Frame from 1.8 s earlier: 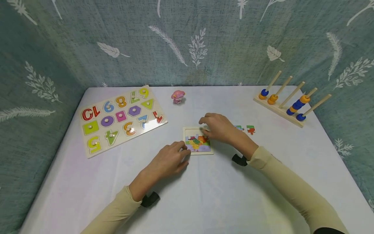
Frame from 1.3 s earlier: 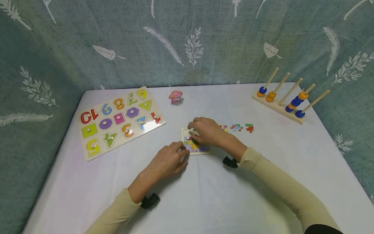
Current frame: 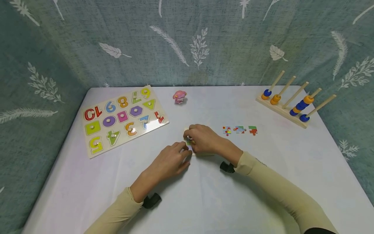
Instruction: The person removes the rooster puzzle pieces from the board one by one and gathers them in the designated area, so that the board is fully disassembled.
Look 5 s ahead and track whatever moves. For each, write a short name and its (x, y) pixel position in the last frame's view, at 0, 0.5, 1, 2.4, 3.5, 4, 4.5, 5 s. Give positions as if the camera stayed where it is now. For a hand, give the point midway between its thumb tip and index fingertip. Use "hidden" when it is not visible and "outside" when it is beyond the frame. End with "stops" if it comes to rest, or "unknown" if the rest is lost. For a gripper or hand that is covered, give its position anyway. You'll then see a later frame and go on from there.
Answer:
light blue puzzle piece with green corner: (190, 140) (190, 140) (190, 140) (208, 132) (229, 136) (229, 140) stops
right hand: (184, 142) (184, 142) (185, 141) (199, 133) (220, 137) (220, 140) stops

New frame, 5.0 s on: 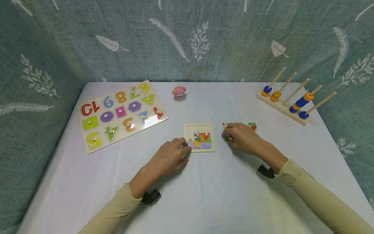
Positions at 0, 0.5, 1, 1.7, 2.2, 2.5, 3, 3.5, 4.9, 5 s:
right hand: (220, 139) (220, 139) (211, 135) (197, 137) (193, 140) (193, 140) (192, 140) (191, 139) (193, 136) (193, 135)

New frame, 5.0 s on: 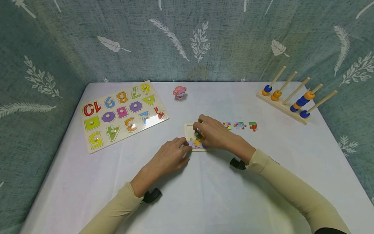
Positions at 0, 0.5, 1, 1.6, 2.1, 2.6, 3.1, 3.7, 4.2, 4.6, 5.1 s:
green and orange rooster body puzzle piece: (199, 135) (207, 132) (221, 129) (235, 127) (242, 131) (244, 134) stops
right hand: (194, 135) (201, 132) (213, 131) (228, 128) (236, 131) (238, 135) (236, 138) (237, 138) (237, 137) (233, 133) (223, 131)

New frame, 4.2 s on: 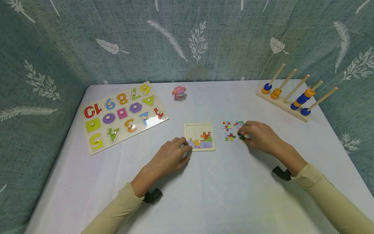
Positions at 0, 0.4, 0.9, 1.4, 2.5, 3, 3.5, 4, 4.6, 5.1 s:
orange-red rooster puzzle piece: (206, 135) (206, 135) (206, 135) (206, 135) (205, 136) (205, 136) (204, 136) (205, 136) (215, 136) (227, 135)
right hand: (237, 136) (233, 132) (223, 131) (212, 131) (199, 139) (199, 139) (199, 139) (198, 138) (208, 139) (218, 137)

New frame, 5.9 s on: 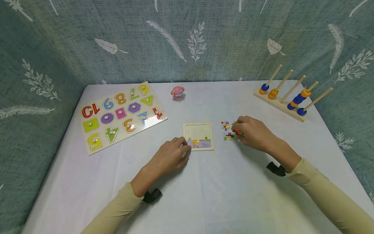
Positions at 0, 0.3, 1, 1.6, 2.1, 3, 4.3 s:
orange-red rooster puzzle piece: (239, 132) (245, 133) (253, 133) (253, 135) (253, 135) hidden (253, 135)
right hand: (230, 134) (236, 135) (245, 136) (246, 138) (245, 138) (221, 134) (185, 142)

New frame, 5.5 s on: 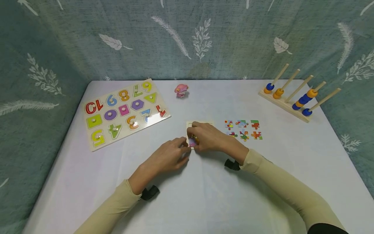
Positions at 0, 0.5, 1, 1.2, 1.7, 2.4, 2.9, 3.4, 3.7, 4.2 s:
purple corner puzzle piece: (193, 142) (193, 141) (197, 139) (201, 138) (213, 139) (229, 141) (237, 142) (237, 144) (234, 147) (234, 148)
right hand: (187, 143) (188, 142) (191, 140) (194, 139) (206, 140) (222, 142) (230, 143) (229, 145) (228, 147) (227, 149)

